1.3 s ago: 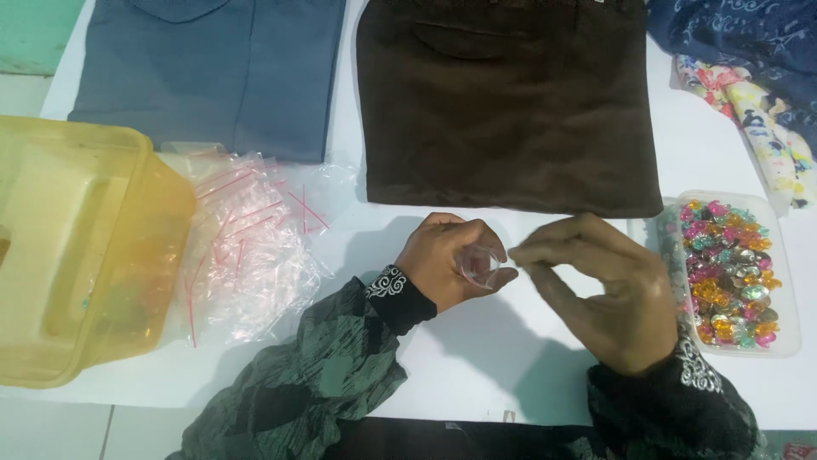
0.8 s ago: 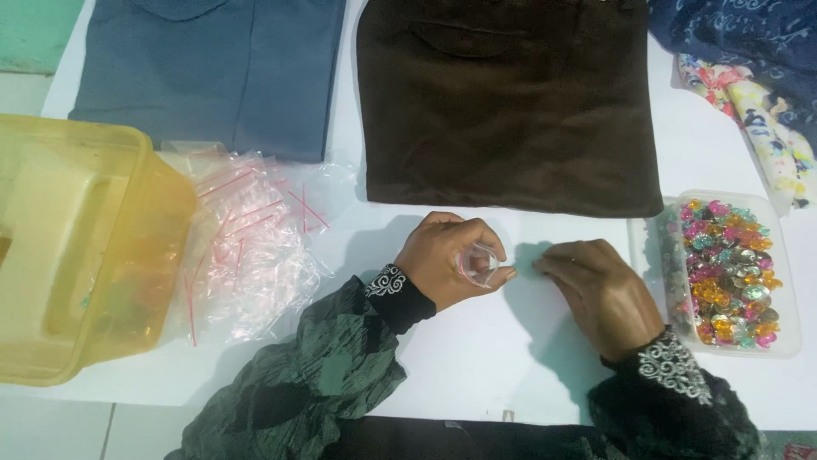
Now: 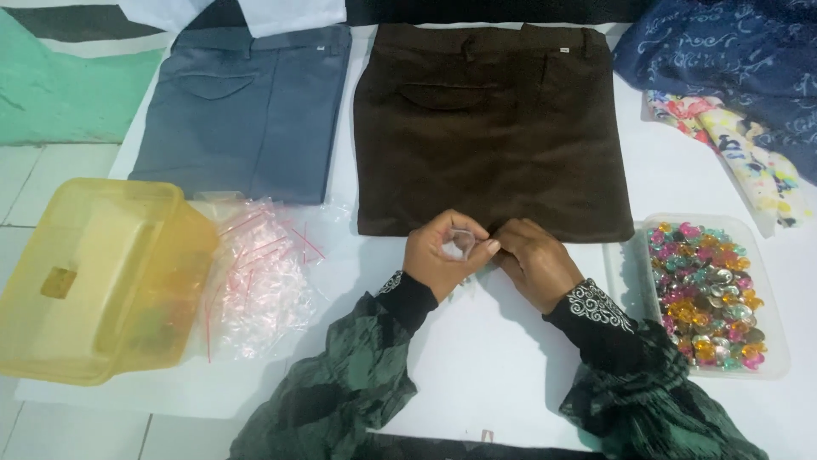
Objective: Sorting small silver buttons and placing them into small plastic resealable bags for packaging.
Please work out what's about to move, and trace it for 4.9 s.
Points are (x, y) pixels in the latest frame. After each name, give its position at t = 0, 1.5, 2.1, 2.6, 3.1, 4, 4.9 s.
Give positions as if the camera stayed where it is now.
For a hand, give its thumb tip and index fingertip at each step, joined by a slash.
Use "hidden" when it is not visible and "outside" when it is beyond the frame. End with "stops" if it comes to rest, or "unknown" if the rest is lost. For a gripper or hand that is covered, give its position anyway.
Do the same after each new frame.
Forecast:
small clear zip bag with silver buttons: (458, 245) (462, 256) (462, 251) (491, 232) (494, 235) (487, 207) (487, 208)
left hand: (493, 247)/(482, 238) (496, 261)/(479, 248) (498, 272)/(482, 229) (501, 265)/(492, 240) (500, 264)/(492, 245) (486, 239)/(482, 227) (488, 241)/(479, 221)
right hand: (495, 253)/(492, 257) (491, 242)/(494, 230) (476, 251)/(478, 245) (526, 218)/(533, 195) (531, 216)/(522, 216) (494, 241)/(498, 220) (489, 235)/(490, 226)

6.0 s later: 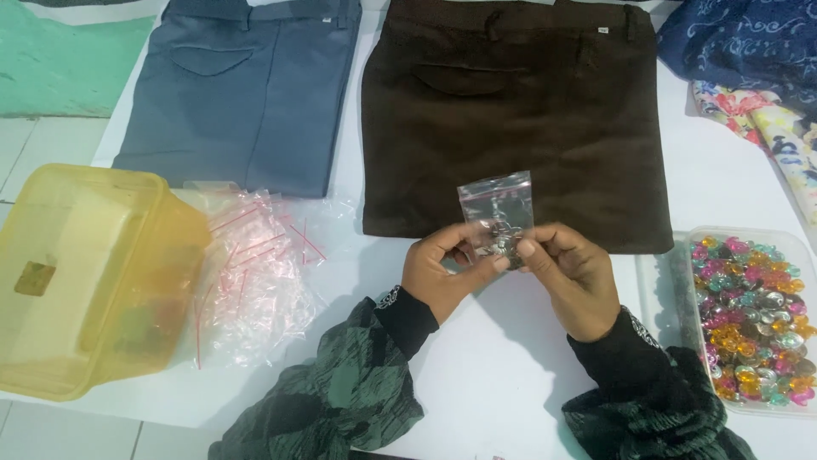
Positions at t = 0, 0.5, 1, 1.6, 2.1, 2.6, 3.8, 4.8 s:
small clear zip bag with silver buttons: (498, 217) (494, 224) (495, 215) (502, 225) (505, 221) (493, 248) (497, 256) (499, 253)
left hand: (508, 264)/(492, 232) (509, 256)/(498, 233) (506, 256)/(500, 229) (501, 248)/(500, 236) (511, 261)/(501, 245) (489, 239)/(489, 228) (505, 256)/(501, 243) (477, 230)/(490, 234)
right hand: (518, 244)/(511, 244) (506, 255)/(508, 251) (515, 248)/(511, 247) (508, 255)/(508, 247) (514, 247)/(511, 246) (507, 250)/(504, 246) stops

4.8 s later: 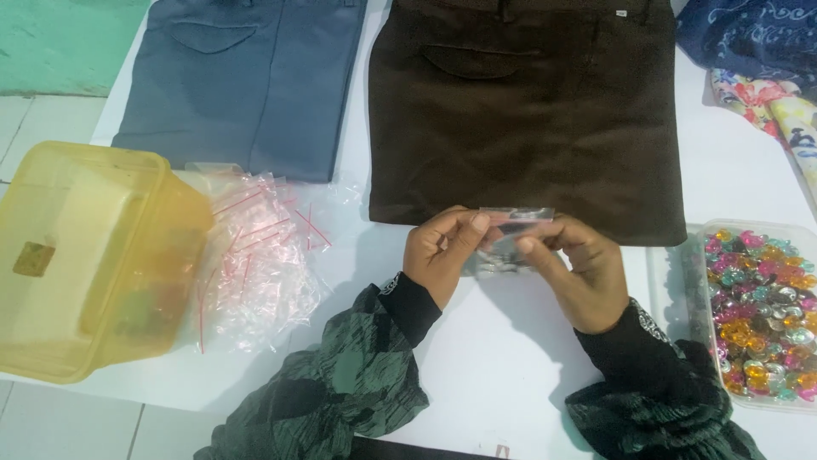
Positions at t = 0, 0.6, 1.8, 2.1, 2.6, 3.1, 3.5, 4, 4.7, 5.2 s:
small clear zip bag with silver buttons: (511, 241) (520, 232) (535, 219) (510, 233) (509, 247) (507, 245) (508, 246) (508, 245) (523, 235) (533, 234)
left hand: (489, 217)/(502, 221) (517, 246)/(506, 231) (492, 222)/(495, 202) (533, 269)/(517, 207) (511, 235)/(513, 233) (511, 235)/(508, 231) (500, 227)/(518, 230) (500, 227)/(507, 226) (480, 216)/(483, 209) (524, 259)/(514, 238)
right hand: (518, 243)/(520, 240) (525, 235)/(524, 235) (565, 217)/(557, 219) (538, 230)/(525, 218) (535, 232)/(537, 215) (527, 236)/(527, 234) (531, 235)/(530, 234) (525, 237)/(524, 238) (548, 223)/(540, 222) (555, 221)/(546, 223)

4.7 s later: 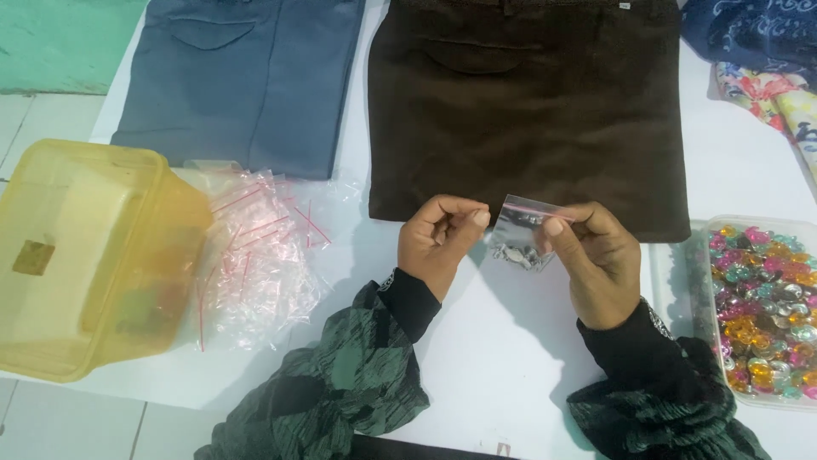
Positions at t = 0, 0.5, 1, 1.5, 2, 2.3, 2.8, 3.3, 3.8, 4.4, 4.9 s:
small clear zip bag with silver buttons: (525, 233) (535, 231) (530, 203) (500, 243) (506, 247) (504, 245) (506, 248) (511, 255) (508, 259) (517, 243) (495, 226)
left hand: (481, 214)/(484, 207) (525, 257)/(516, 235) (521, 251)/(511, 217) (503, 223)/(507, 211) (507, 233)/(500, 230) (498, 226)/(500, 227) (485, 221)/(492, 227) (509, 242)/(503, 237) (499, 235)/(503, 236) (510, 239)/(512, 224) (449, 297)/(459, 219)
right hand: (551, 220)/(542, 220) (557, 218)/(549, 221) (521, 234)/(529, 225) (508, 243)/(507, 236) (531, 232)/(530, 230) (529, 237)/(524, 234) (539, 240)/(529, 242) (530, 250)/(523, 244) (545, 242)/(535, 240) (518, 245)/(519, 243) (514, 208)/(522, 196)

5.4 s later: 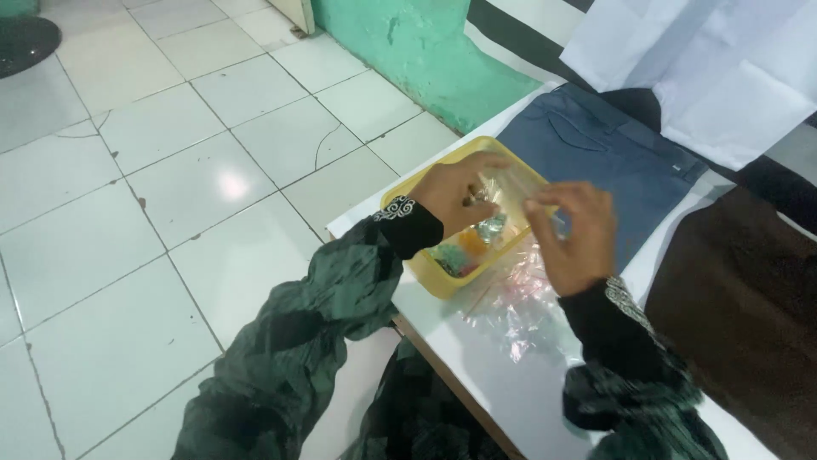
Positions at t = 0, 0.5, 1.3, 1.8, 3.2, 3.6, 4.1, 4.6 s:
small clear zip bag with silver buttons: (500, 204) (476, 231) hidden hidden (538, 236) stops
small empty clear zip bag: hidden hidden hidden (616, 305) (758, 416) (754, 417) (735, 410) (734, 414)
left hand: (495, 213)/(507, 165) (466, 234)/(480, 208) (487, 224)/(504, 211) (566, 262)/(585, 235) (763, 434)/(743, 411) (740, 414)/(730, 406) (743, 430)/(762, 399) (756, 431)/(753, 403)
right hand: (533, 210)/(539, 207) (545, 282)/(553, 257) (529, 313)/(529, 301) (607, 313)/(605, 307) (766, 442)/(816, 435) (758, 431)/(777, 424) (740, 432)/(756, 435) (734, 433)/(748, 425)

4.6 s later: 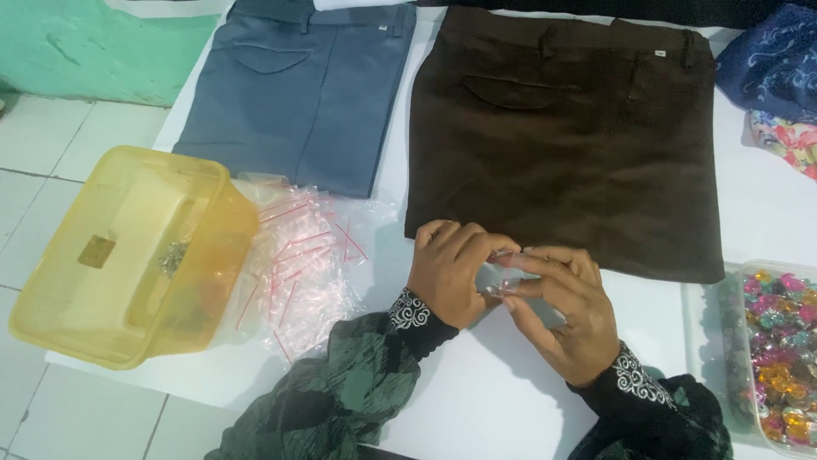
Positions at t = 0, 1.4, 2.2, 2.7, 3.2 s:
small empty clear zip bag: (499, 277) (506, 265) (496, 277) (507, 258) (520, 256)
left hand: (524, 279)/(510, 254) (529, 286)/(521, 209) (514, 279)/(514, 257) (528, 291)/(525, 226) (519, 256)/(521, 247)
right hand: (506, 296)/(509, 284) (512, 288)/(511, 281) (495, 300)/(492, 288) (533, 274)/(524, 273) (531, 268)/(538, 251)

